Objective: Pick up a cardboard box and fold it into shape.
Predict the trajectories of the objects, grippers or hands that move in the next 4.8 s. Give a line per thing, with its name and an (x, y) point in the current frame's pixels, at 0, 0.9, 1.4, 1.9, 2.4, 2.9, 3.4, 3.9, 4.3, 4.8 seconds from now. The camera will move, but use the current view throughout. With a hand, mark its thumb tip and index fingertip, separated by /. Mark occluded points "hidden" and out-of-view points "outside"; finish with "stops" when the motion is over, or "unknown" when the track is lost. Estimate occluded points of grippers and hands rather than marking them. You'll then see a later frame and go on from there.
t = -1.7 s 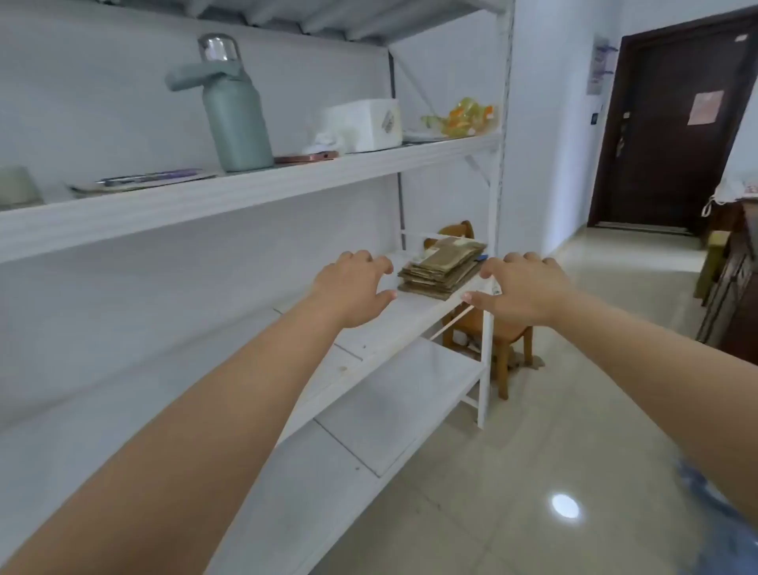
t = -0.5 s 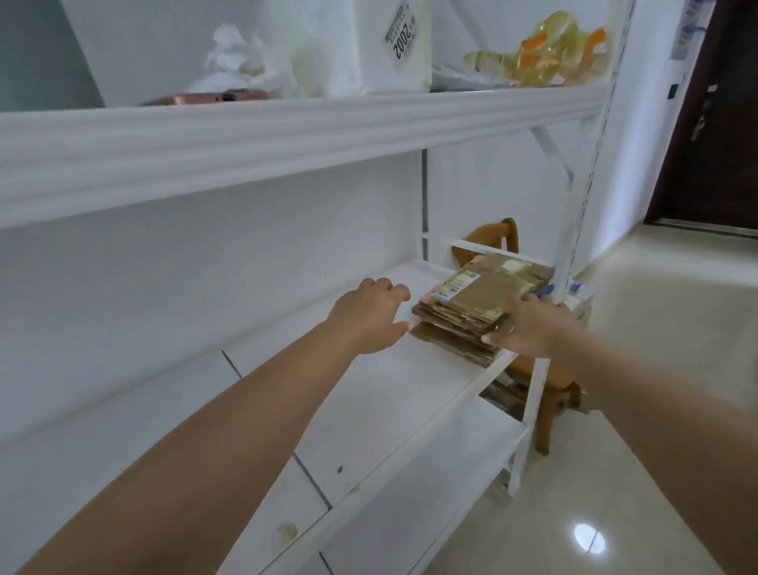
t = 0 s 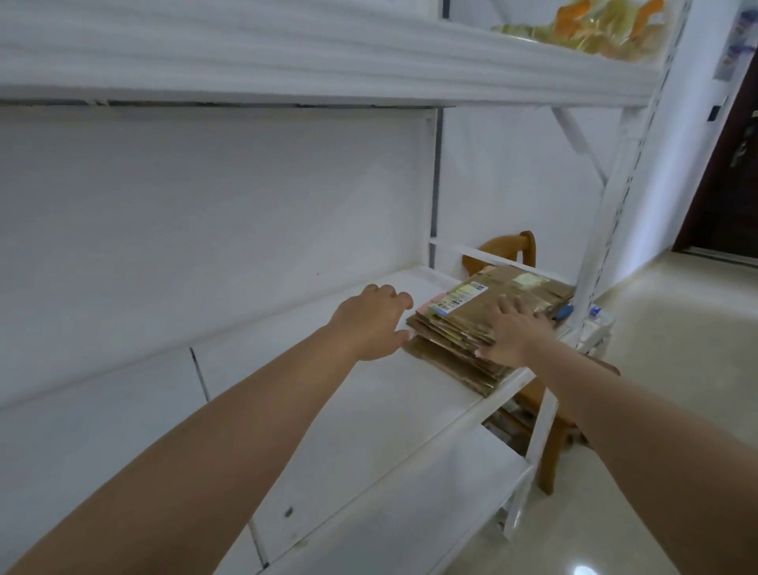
brown cardboard box with shipping label: (497, 299) (500, 260) (438, 271) (312, 366) (117, 543) outside outside outside outside hidden
left hand: (412, 327)/(409, 297) (406, 325)/(402, 297) (355, 265)/(361, 273) (200, 332)/(218, 334) outside/(1, 495) outside outside outside outside unknown
right hand: (474, 349)/(486, 301) (520, 294)/(503, 259) (444, 330)/(424, 292) (401, 304)/(422, 303) (214, 399)/(247, 395) outside outside outside outside outside

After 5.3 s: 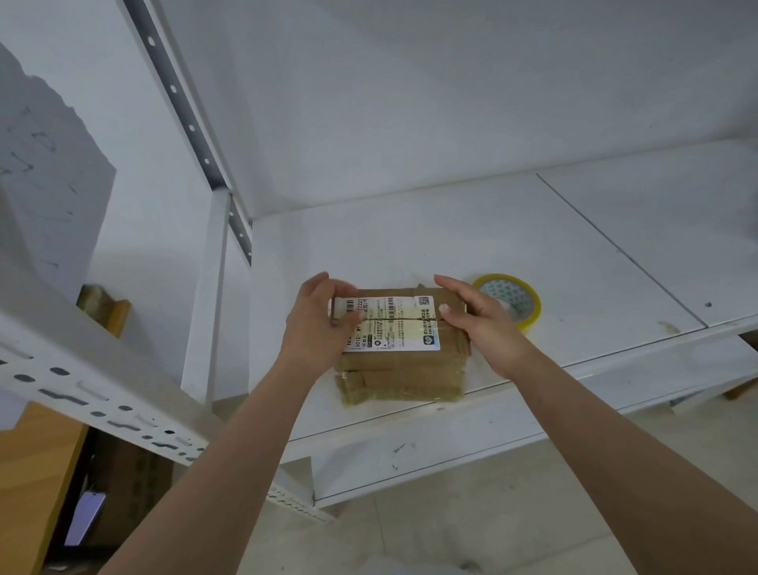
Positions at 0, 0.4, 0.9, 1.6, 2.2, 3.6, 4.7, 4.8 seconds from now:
brown cardboard box with shipping label: (399, 340) (406, 326) (346, 327) (354, 322) (417, 310) (470, 322) stops
yellow roll of packing tape: (506, 303) (506, 303) (506, 303) (506, 303) (506, 303) (513, 244) (480, 263) (476, 266)
yellow utility knife: hidden hidden (417, 306) (435, 298) (555, 295) (583, 304) stops
left hand: (362, 308)/(358, 294) (413, 353)/(396, 265) (358, 351)/(339, 267) (366, 341)/(349, 261) (425, 337)/(413, 255) (493, 236)/(476, 213) (419, 239)/(416, 289) (414, 245)/(411, 293)
right hand: (438, 309)/(433, 279) (455, 278)/(448, 260) (425, 319)/(409, 298) (437, 308)/(441, 305) (550, 298)/(564, 296) (483, 225)/(484, 245) (460, 234)/(464, 243) (462, 241)/(464, 248)

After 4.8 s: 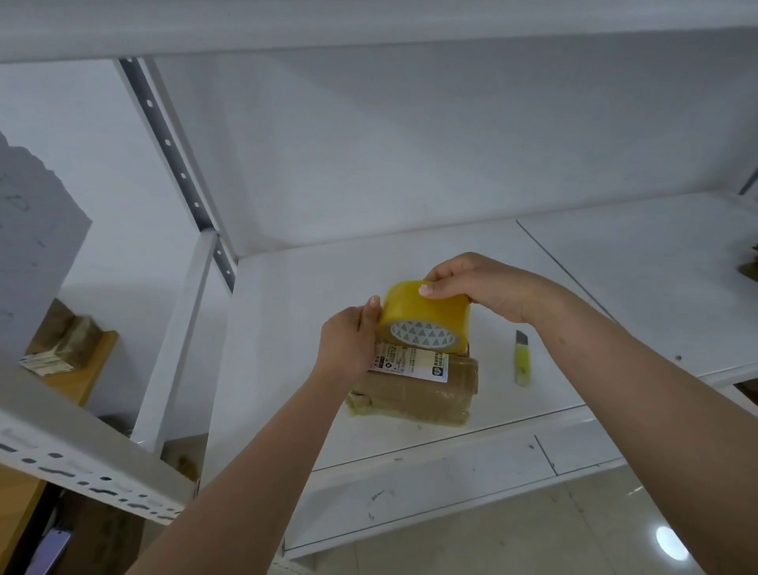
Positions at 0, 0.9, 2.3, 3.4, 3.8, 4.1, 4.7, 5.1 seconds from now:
yellow roll of packing tape: (426, 318) (451, 329) (430, 336) (499, 352) (534, 402) (518, 407) (506, 397) (506, 397)
left hand: (373, 294)/(371, 340) (332, 287)/(356, 302) (345, 372)/(350, 364) (415, 398)/(395, 318) (418, 401)/(396, 318) (436, 377)/(396, 316) (472, 341)/(450, 327) (462, 339)/(477, 322)
right hand: (412, 293)/(415, 300) (418, 294)/(434, 308) (381, 291)/(398, 301) (448, 299)/(490, 322) (475, 354)/(517, 375) (471, 355)/(506, 384) (513, 364)/(546, 369) (524, 372)/(543, 370)

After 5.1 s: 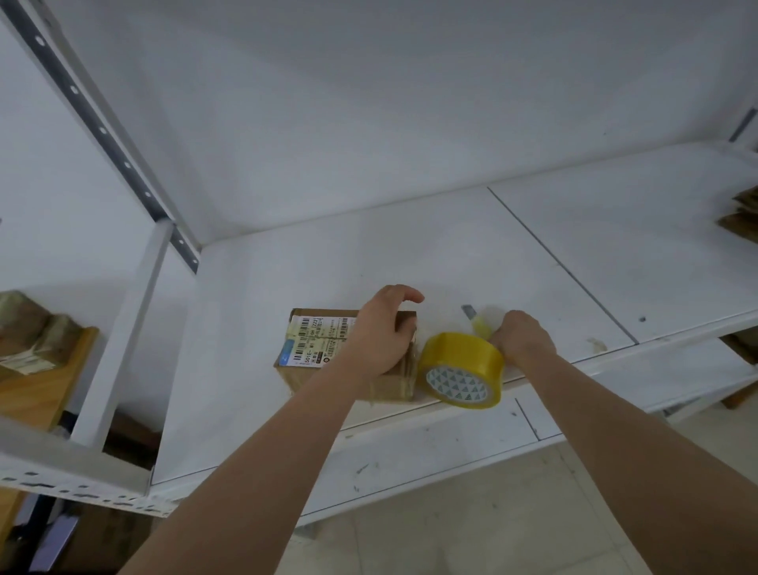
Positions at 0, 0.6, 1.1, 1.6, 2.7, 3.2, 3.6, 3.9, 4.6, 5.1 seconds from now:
brown cardboard box with shipping label: (345, 353) (345, 353) (345, 353) (348, 352) (348, 348) (349, 350) (342, 346) (342, 346) (311, 333) (320, 336)
yellow roll of packing tape: (461, 370) (461, 370) (464, 372) (506, 381) (495, 387) (495, 386) (541, 387) (509, 385) (449, 362) (419, 348)
yellow utility knife: (478, 324) (377, 280) (397, 288) (395, 298) (432, 337) (411, 297) (413, 325) (413, 326) (330, 344) hidden
left hand: (405, 315)/(421, 297) (390, 274)/(417, 285) (397, 282)/(403, 315) (398, 300)/(401, 317) (422, 327)/(413, 331) (431, 310)/(406, 314) (423, 351)/(398, 331) (416, 365)/(399, 332) (338, 386)/(342, 330) (325, 341)/(286, 316)
right hand: (483, 343)/(501, 340) (406, 306)/(410, 303) (428, 341)/(429, 339) (440, 352)/(453, 337) (453, 337)/(455, 339) (459, 335)/(460, 338) (503, 344)/(512, 345) (478, 340)/(480, 344) (408, 318)/(409, 317) (385, 299)/(383, 300)

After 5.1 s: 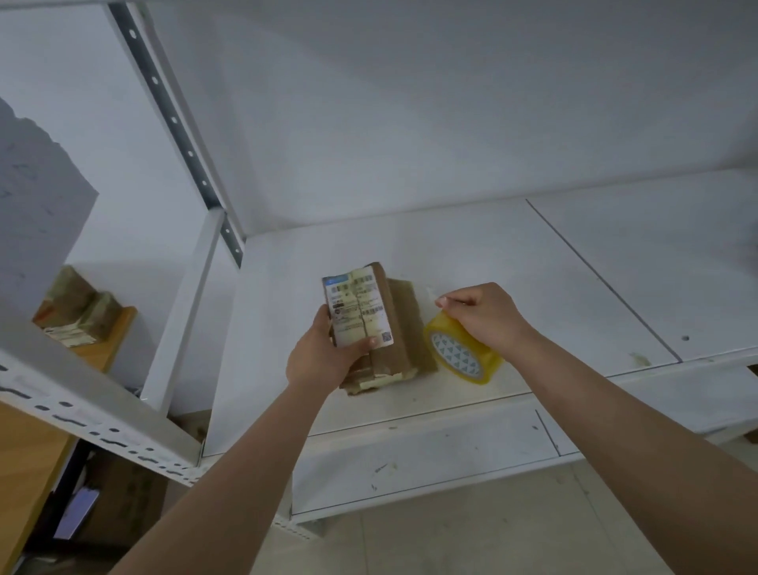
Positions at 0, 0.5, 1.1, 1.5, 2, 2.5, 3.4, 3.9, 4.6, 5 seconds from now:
brown cardboard box with shipping label: (370, 328) (399, 326) (396, 323) (396, 323) (396, 323) (396, 323) (396, 323) (396, 323) (411, 311) (415, 314)
yellow roll of packing tape: (462, 349) (477, 355) (476, 352) (472, 341) (507, 374) (502, 382) (492, 380) (512, 379) (540, 393) (567, 393)
yellow utility knife: hidden hidden (416, 286) (359, 285) (306, 362) (326, 364) (331, 336) (380, 346) (453, 362) (425, 322)
left hand: (376, 333)/(336, 307) (401, 336)/(353, 300) (453, 282)/(433, 309) (373, 287)/(359, 313) (319, 358)/(311, 388) (337, 360)/(323, 388) (347, 336)/(333, 337) (437, 331)/(429, 368) (454, 351)/(426, 376) (426, 325)/(421, 352)
right hand: (437, 297)/(434, 298) (456, 300)/(451, 303) (447, 290)/(443, 303) (453, 291)/(444, 297) (448, 347)/(467, 346) (438, 359)/(470, 354) (433, 362)/(467, 353) (460, 354)/(463, 354) (476, 354)/(479, 362) (512, 344)/(516, 359)

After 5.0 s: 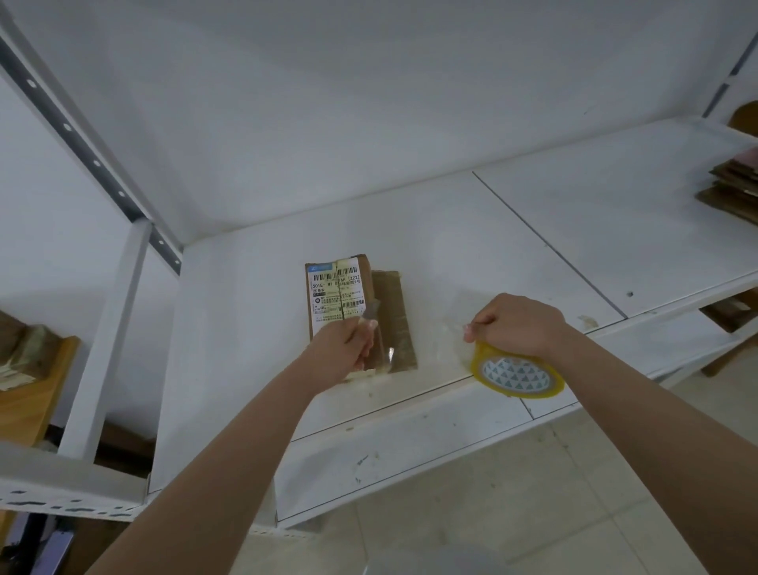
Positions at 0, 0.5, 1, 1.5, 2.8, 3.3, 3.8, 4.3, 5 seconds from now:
brown cardboard box with shipping label: (353, 311) (351, 309) (349, 335) (337, 315) (353, 322) stops
yellow roll of packing tape: (516, 369) (505, 366) (508, 333) (500, 337) (465, 312) (451, 334) (450, 318) (478, 325) (447, 350)
yellow utility knife: (368, 317) (370, 308) (319, 312) (359, 296) (325, 345) (344, 268) (315, 265) (307, 304) (295, 352)
left hand: (370, 319)/(367, 348) (396, 330)/(348, 302) (350, 334)/(339, 295) (362, 308)/(362, 272) (343, 349)/(359, 332) (395, 262)/(389, 289) (328, 261)/(321, 293) (317, 298)/(304, 326) (306, 335)/(306, 370)
right hand: (460, 326)/(465, 341) (455, 319)/(463, 337) (483, 272)/(475, 287) (476, 277)/(470, 292) (440, 244)/(429, 260) (399, 272)/(398, 293) (418, 260)/(413, 267) (414, 298)/(443, 300) (387, 325)/(414, 325)

